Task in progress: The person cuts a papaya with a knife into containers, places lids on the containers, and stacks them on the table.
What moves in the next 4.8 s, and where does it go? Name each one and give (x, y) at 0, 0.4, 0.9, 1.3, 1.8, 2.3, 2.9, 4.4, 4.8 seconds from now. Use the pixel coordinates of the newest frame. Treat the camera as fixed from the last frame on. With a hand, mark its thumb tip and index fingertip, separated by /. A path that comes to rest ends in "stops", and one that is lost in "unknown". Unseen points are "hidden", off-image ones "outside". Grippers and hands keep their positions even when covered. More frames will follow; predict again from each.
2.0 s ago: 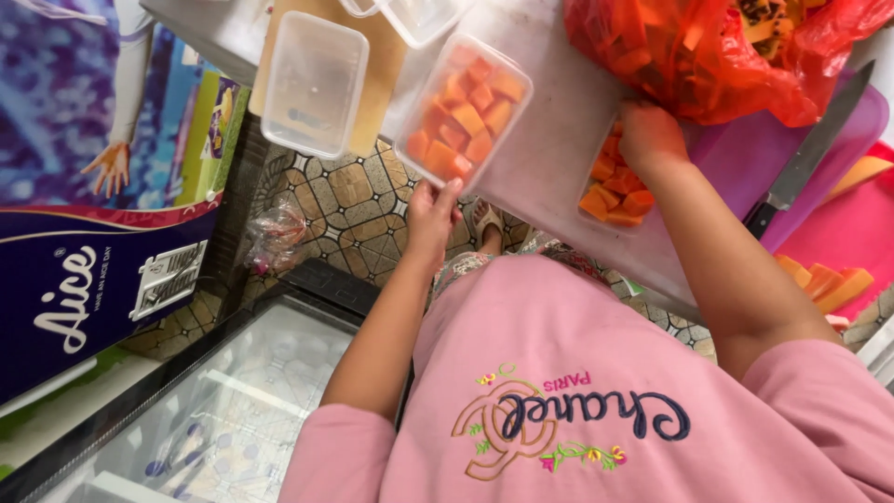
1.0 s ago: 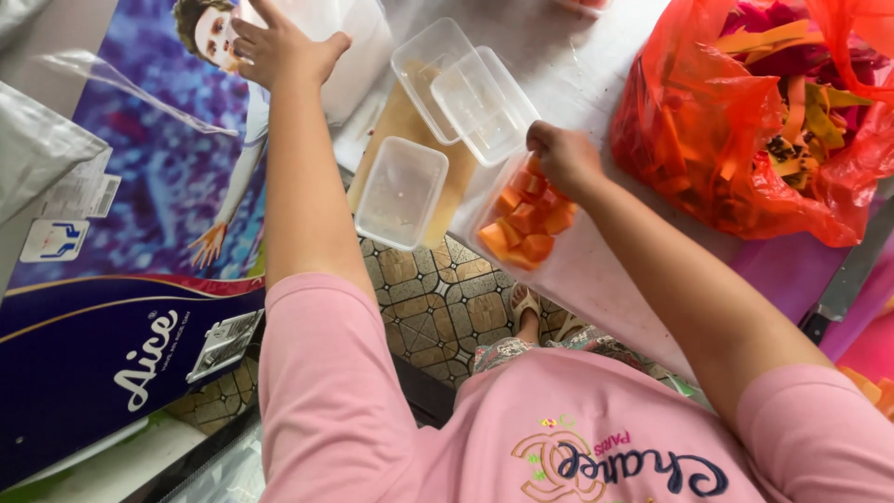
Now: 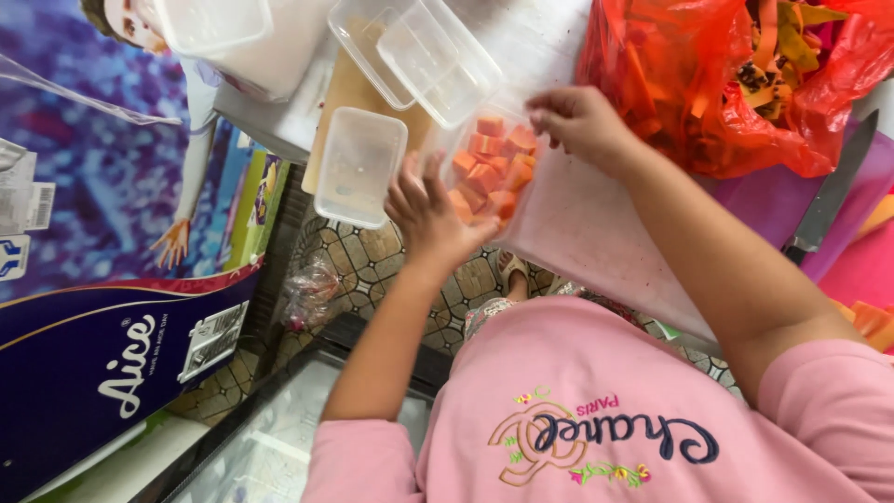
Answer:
clear container filled with papaya cubes: (492, 173) (492, 173) (492, 173) (492, 173) (492, 173) (492, 173) (492, 173) (482, 144) (459, 155)
clear plastic lid: (489, 165) (494, 158) (492, 157) (483, 161) (483, 162) (487, 155) (486, 164) (481, 140) (458, 153)
black-handled kitchen knife: (827, 200) (827, 200) (827, 200) (827, 200) (827, 200) (827, 200) (827, 200) (827, 200) (847, 214)
left hand: (495, 218)/(438, 155) (521, 223)/(459, 159) (521, 221)/(454, 162) (520, 222)/(449, 162) (524, 218)/(451, 160) (531, 214)/(455, 150) (530, 205)/(461, 141) (511, 185)/(433, 131) (519, 174)/(452, 130)
right hand: (535, 119)/(527, 112) (562, 95)/(534, 96) (539, 123)/(527, 111) (480, 145)/(499, 101) (477, 151)/(493, 100) (479, 157)/(496, 100) (475, 152)/(462, 116) (702, 237)/(739, 216) (772, 253)/(814, 233)

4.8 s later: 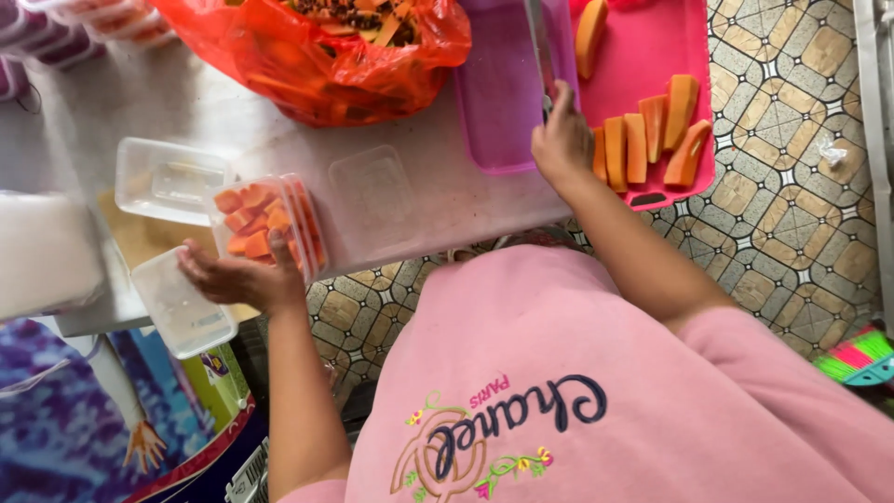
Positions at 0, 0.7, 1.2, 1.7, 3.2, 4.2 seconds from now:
black-handled kitchen knife: (542, 63) (723, 93) (865, 116) (519, 148) (421, 233) (435, 227)
peeled papaya strip: (591, 35) (608, 25) (619, 19) (421, 172) (369, 223) (380, 213)
left hand: (273, 232)/(189, 245) (590, 4)/outside (632, 41)/(620, 35) (432, 164)/(426, 148) (325, 214)/(368, 209) (372, 206)/(328, 214)

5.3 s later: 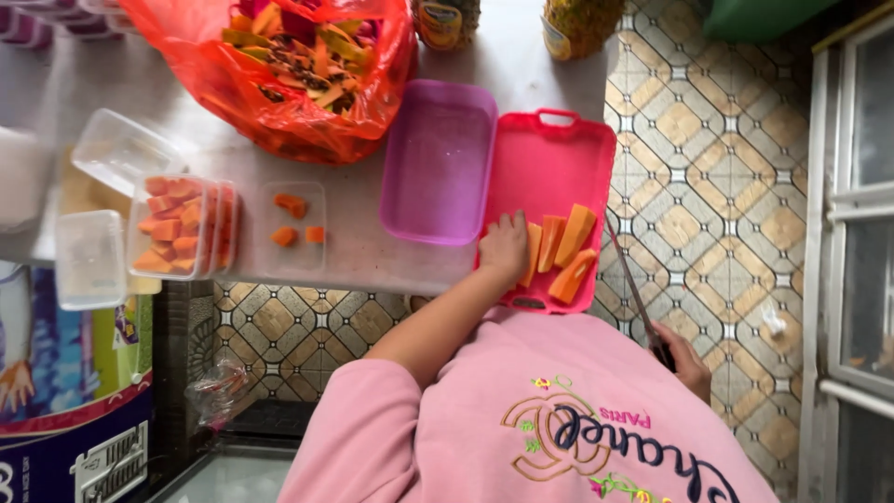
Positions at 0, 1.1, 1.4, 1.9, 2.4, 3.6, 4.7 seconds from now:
black-handled kitchen knife: (637, 296) (643, 315) (635, 301) (606, 251) (384, 250) (317, 264) (322, 270)
peeled papaya strip: hidden hidden (522, 219) (512, 221) (295, 266) (250, 259) (263, 258)
left hand: (517, 239)/(517, 216) (515, 227)/(514, 210) (522, 222)/(512, 193) (520, 193)/(501, 177) (318, 242)/(329, 235) (258, 221)/(294, 237) (265, 216)/(307, 234)
right hand: (639, 352)/(651, 322) (636, 329)/(640, 303) (632, 328)/(638, 301) (617, 306)/(625, 281) (437, 272)/(409, 253) (367, 287)/(336, 268) (364, 286)/(337, 267)

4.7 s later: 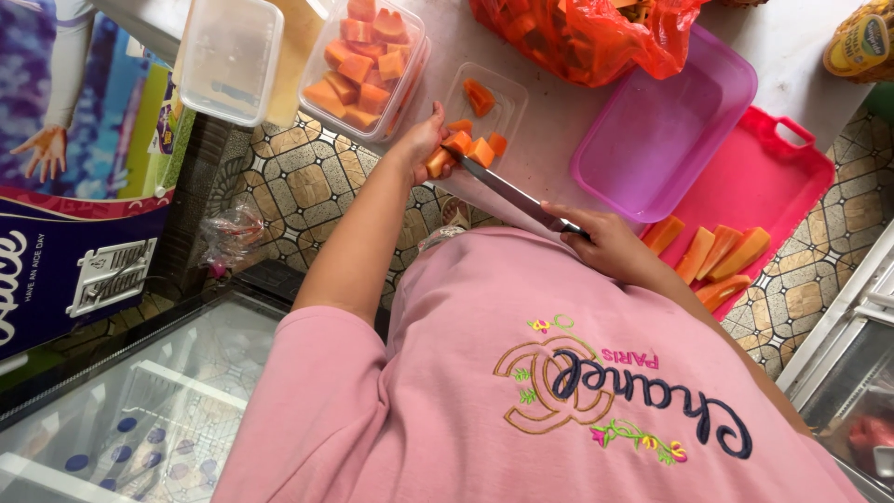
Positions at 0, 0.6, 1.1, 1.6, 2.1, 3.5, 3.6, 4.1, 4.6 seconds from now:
black-handled kitchen knife: (520, 200) (519, 199) (545, 191) (547, 189) (552, 198) (807, 303) (801, 301) (671, 237) (537, 207)
peeled papaya strip: (447, 155) (446, 159) (466, 161) hidden hidden hidden hidden hidden hidden
peeled papaya strip: (664, 235) (664, 235) (664, 235) (664, 235) (664, 235) (670, 251) (666, 242) (584, 197) (451, 179)
left hand: (435, 98)/(466, 138) (457, 113)/(463, 145) (470, 153)/(449, 109) (479, 129)/(460, 101) (456, 138)/(455, 107) (647, 240)/(651, 238) (655, 254)/(650, 227) (597, 187)/(594, 162) (464, 175)/(468, 153)
right hand: (561, 236)/(542, 205) (557, 228)/(539, 199) (589, 228)/(567, 200) (589, 224)/(567, 217) (603, 251)/(581, 223) (799, 366)/(821, 336) (796, 363)/(817, 332) (708, 299)/(707, 268) (588, 254)/(568, 226)

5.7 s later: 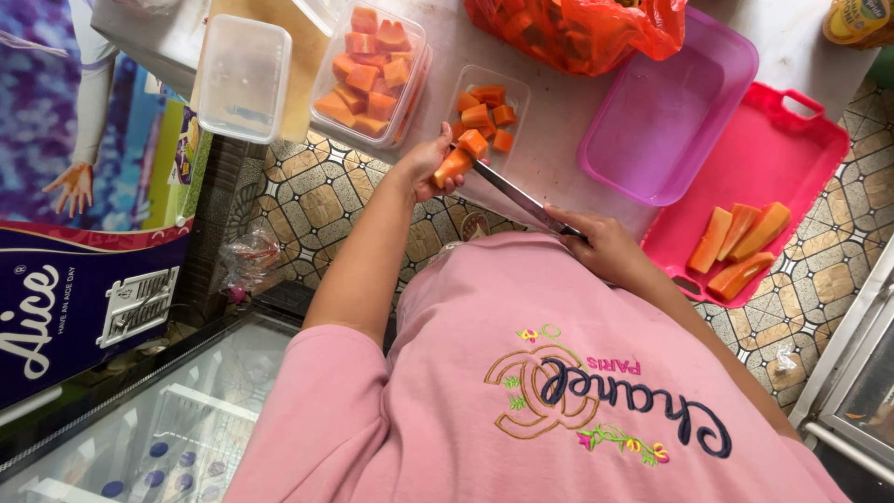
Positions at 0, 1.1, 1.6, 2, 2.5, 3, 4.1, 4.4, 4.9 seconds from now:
black-handled kitchen knife: (520, 197) (520, 200) (523, 199) (543, 186) (553, 194) (777, 238) (883, 296) (865, 273) (600, 209)
peeled papaya strip: (460, 159) (460, 159) (454, 162) (454, 159) (465, 132) hidden hidden hidden hidden
peeled papaya strip: (710, 239) (710, 239) (710, 239) (710, 239) (710, 239) (710, 239) (668, 202) (694, 238) (476, 199)
left hand: (441, 119)/(471, 155) (440, 113)/(479, 156) (474, 148)/(467, 149) (469, 148)/(461, 134) (474, 139)/(452, 118) (605, 194)/(624, 173) (674, 227)/(657, 203) (744, 236)/(726, 216) (488, 186)/(485, 184)
right hand: (561, 238)/(543, 207) (562, 239)/(544, 208) (563, 231)/(548, 203) (582, 215)/(567, 184) (601, 234)/(578, 222) (751, 313)/(789, 277) (862, 366)/(893, 330) (838, 341)/(871, 307) (640, 257)/(628, 219)

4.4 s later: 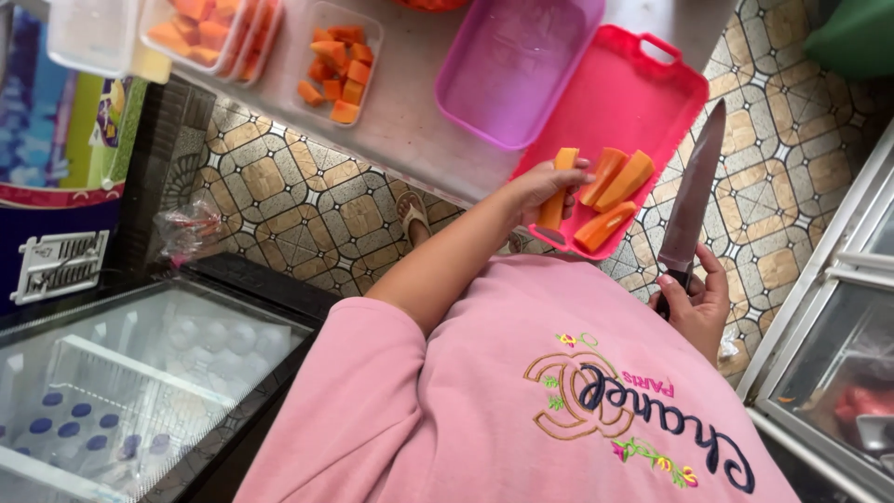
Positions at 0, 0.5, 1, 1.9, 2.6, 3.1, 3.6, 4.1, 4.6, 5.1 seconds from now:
black-handled kitchen knife: (689, 210) (447, 148) (370, 106) (369, 122) (384, 145) (426, 131) (453, 155) (470, 153) (514, 137) (506, 139)
peeled papaya strip: (557, 187) (339, 142) (307, 123) (336, 89) (323, 100) hidden hidden hidden hidden hidden
left hand: (593, 180)/(586, 164) (344, 126)/(350, 128) (298, 102)/(316, 107) (323, 78)/(335, 86) (320, 69)/(331, 88) (337, 83)/(319, 52) (344, 62)/(334, 42) (354, 46)/(350, 42) (337, 110)/(329, 82) (333, 122)/(328, 105)
right hand: (664, 280)/(695, 245) (485, 197)/(472, 158) (416, 156)/(398, 118) (408, 174)/(391, 138) (417, 183)/(406, 150) (449, 177)/(448, 136) (467, 207)/(474, 167) (474, 215)/(488, 175) (497, 195)/(519, 157) (490, 194)/(513, 159)

